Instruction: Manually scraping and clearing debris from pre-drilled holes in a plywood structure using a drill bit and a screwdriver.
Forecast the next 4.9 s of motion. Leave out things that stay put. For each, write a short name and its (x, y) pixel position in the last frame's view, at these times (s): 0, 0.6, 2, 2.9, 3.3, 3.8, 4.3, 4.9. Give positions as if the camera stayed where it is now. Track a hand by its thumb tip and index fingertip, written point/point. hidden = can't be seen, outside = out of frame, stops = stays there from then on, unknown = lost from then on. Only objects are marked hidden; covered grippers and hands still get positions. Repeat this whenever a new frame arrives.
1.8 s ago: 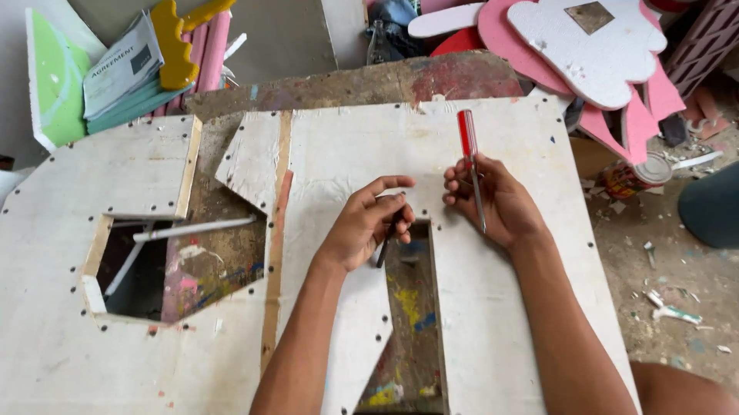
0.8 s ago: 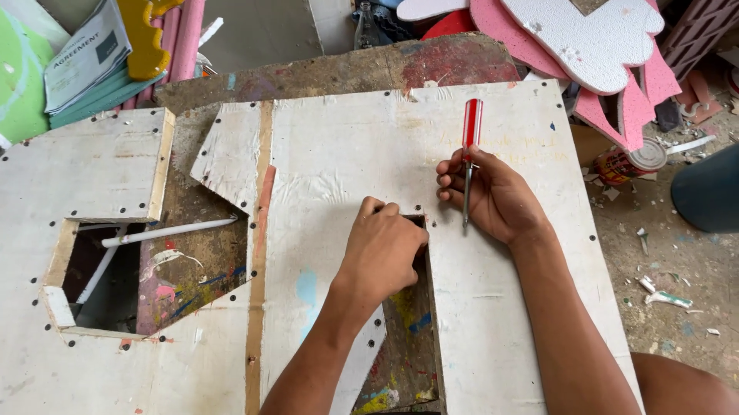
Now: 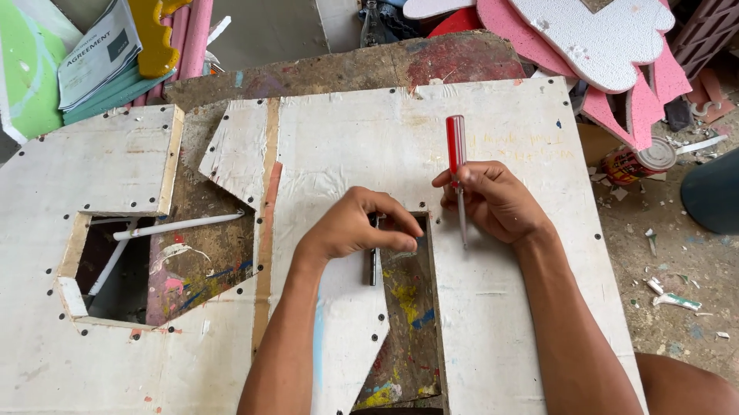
red-handled screwdriver: (458, 182) (438, 220) (403, 297) stops
black drill bit: (373, 251) (369, 252) (373, 203) (459, 186) (457, 193) (447, 196) (450, 193) (461, 202)
left hand: (415, 251)/(419, 231) (373, 198)/(368, 194) (348, 181)/(354, 172) (421, 219)/(440, 217) (423, 218)/(440, 215) (435, 223)/(440, 217) (439, 216)/(442, 212) (436, 218)/(446, 215)
right hand: (465, 174)/(442, 187) (438, 207)/(423, 180) (430, 182)/(417, 197) (472, 158)/(454, 180) (467, 171)/(453, 195) (434, 193)/(440, 199) (433, 194)/(454, 195) (470, 197)/(476, 190)

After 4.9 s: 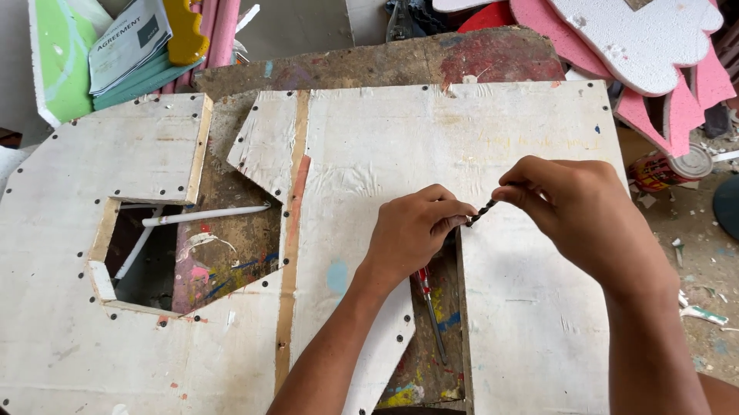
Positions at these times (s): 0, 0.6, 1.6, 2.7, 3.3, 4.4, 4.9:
black drill bit: (492, 202) (490, 201) (475, 217) hidden hidden hidden hidden
left hand: (462, 217)/(473, 215) (463, 220)/(472, 218) (453, 214)/(465, 200) (445, 193)/(450, 194) (437, 188)/(446, 191) (439, 189)/(447, 191) (439, 182)/(446, 186)
right hand: (502, 197)/(509, 190) (506, 209)/(506, 195) (523, 204)/(516, 202) (484, 209)/(492, 223) (480, 226)/(504, 237) (488, 209)/(503, 226) (478, 229)/(502, 224)

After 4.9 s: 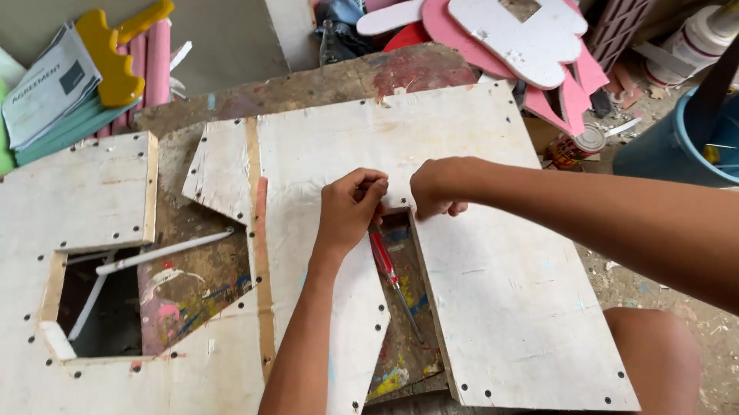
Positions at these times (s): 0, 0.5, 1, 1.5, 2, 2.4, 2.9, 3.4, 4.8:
black drill bit: hidden hidden hidden hidden hidden hidden (446, 215) (432, 124) (430, 127)
left hand: (382, 182)/(389, 184) (382, 181)/(389, 182) (380, 181)/(388, 181) (381, 181)/(389, 180) (381, 180)/(389, 180) (382, 183)/(389, 182) (392, 190)/(397, 184) (421, 207)/(403, 217) (409, 215)/(420, 208)
right hand: (423, 219)/(442, 211) (445, 195)/(457, 204) (423, 195)/(433, 201) (431, 196)/(436, 202) (447, 194)/(465, 203) (439, 200)/(450, 210) (443, 210)/(458, 229) (434, 118)/(425, 143) (429, 120)/(422, 145)

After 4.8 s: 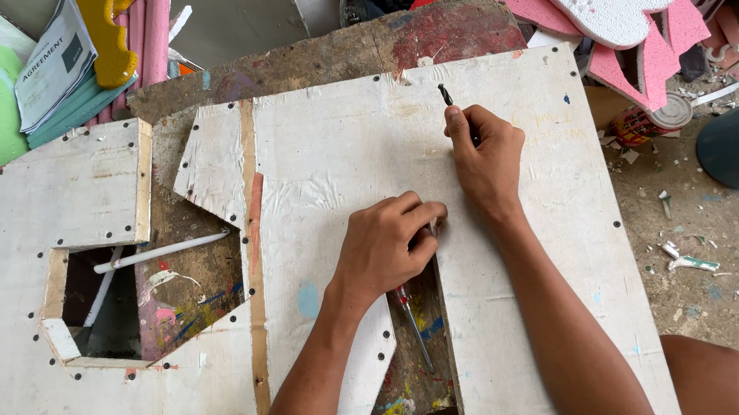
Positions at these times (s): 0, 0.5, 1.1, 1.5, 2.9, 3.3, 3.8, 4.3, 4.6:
black drill bit: (457, 114) (455, 115) (461, 139) (478, 232) (478, 226) (471, 230) (471, 226) (482, 216) (475, 226)
left hand: (423, 230)/(437, 221) (429, 233)/(434, 240) (424, 222)/(428, 221) (429, 223)/(431, 223) (382, 181)/(395, 173) stops
right hand: (456, 105)/(446, 137) (453, 103)/(446, 137) (458, 142)/(450, 149) (467, 233)/(478, 235) (457, 224)/(481, 228) (458, 225)/(479, 239) (456, 217)/(483, 230) (467, 213)/(484, 219) (459, 227)/(479, 230)

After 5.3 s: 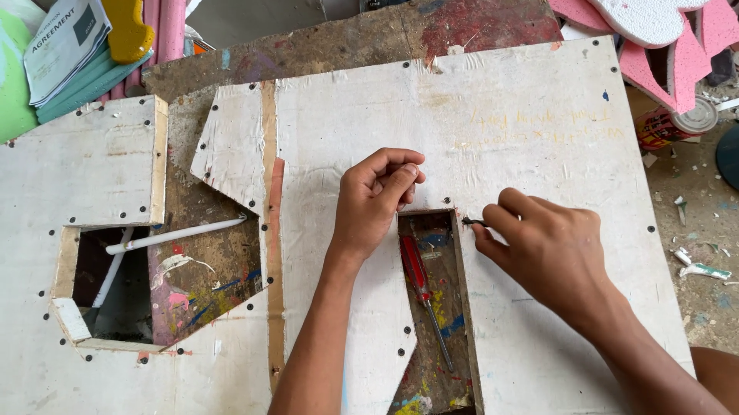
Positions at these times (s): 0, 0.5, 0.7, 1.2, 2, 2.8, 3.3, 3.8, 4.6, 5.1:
black drill bit: (495, 225) (502, 222) (502, 221) (499, 225) (503, 214) (496, 225) (495, 224) (514, 210) stops
left hand: (414, 173)/(424, 163) (414, 175)/(424, 163) (414, 174)/(424, 162) (414, 173)/(424, 162) (414, 171)/(424, 160) (410, 169)/(422, 160) (414, 172)/(424, 160) (410, 169)/(421, 160) (460, 220)/(464, 196) (465, 217)/(464, 204)
right hand: (482, 225)/(495, 227) (487, 228)/(503, 228) (487, 229)/(502, 229) (490, 223)/(503, 232) (486, 221)/(496, 222) (482, 220)/(500, 233) (479, 224)/(496, 234) (502, 209)/(516, 209) (510, 168)/(525, 186) (511, 167)/(522, 182)

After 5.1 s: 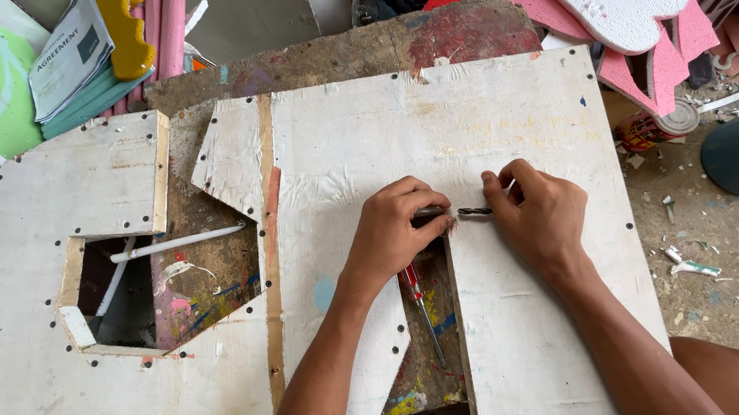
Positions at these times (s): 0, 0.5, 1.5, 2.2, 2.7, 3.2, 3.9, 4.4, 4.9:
black drill bit: (494, 211) (491, 216) (498, 215) (498, 213) (499, 174) (494, 194) (479, 214) (483, 219) (476, 216)
left hand: (449, 220)/(448, 208) (447, 212)/(445, 209) (416, 176)/(424, 179) (412, 182)/(418, 181) (408, 182)/(416, 180) (407, 181)/(415, 177) (407, 179)/(415, 175) (411, 181)/(417, 175) (449, 218)/(459, 207)
right hand: (491, 172)/(503, 186) (491, 172)/(502, 192) (495, 172)/(503, 187) (496, 185)/(499, 180) (529, 181)/(526, 163) (510, 183)/(501, 179) (472, 223)/(474, 208) (493, 233)/(489, 208) (470, 230)/(495, 201)

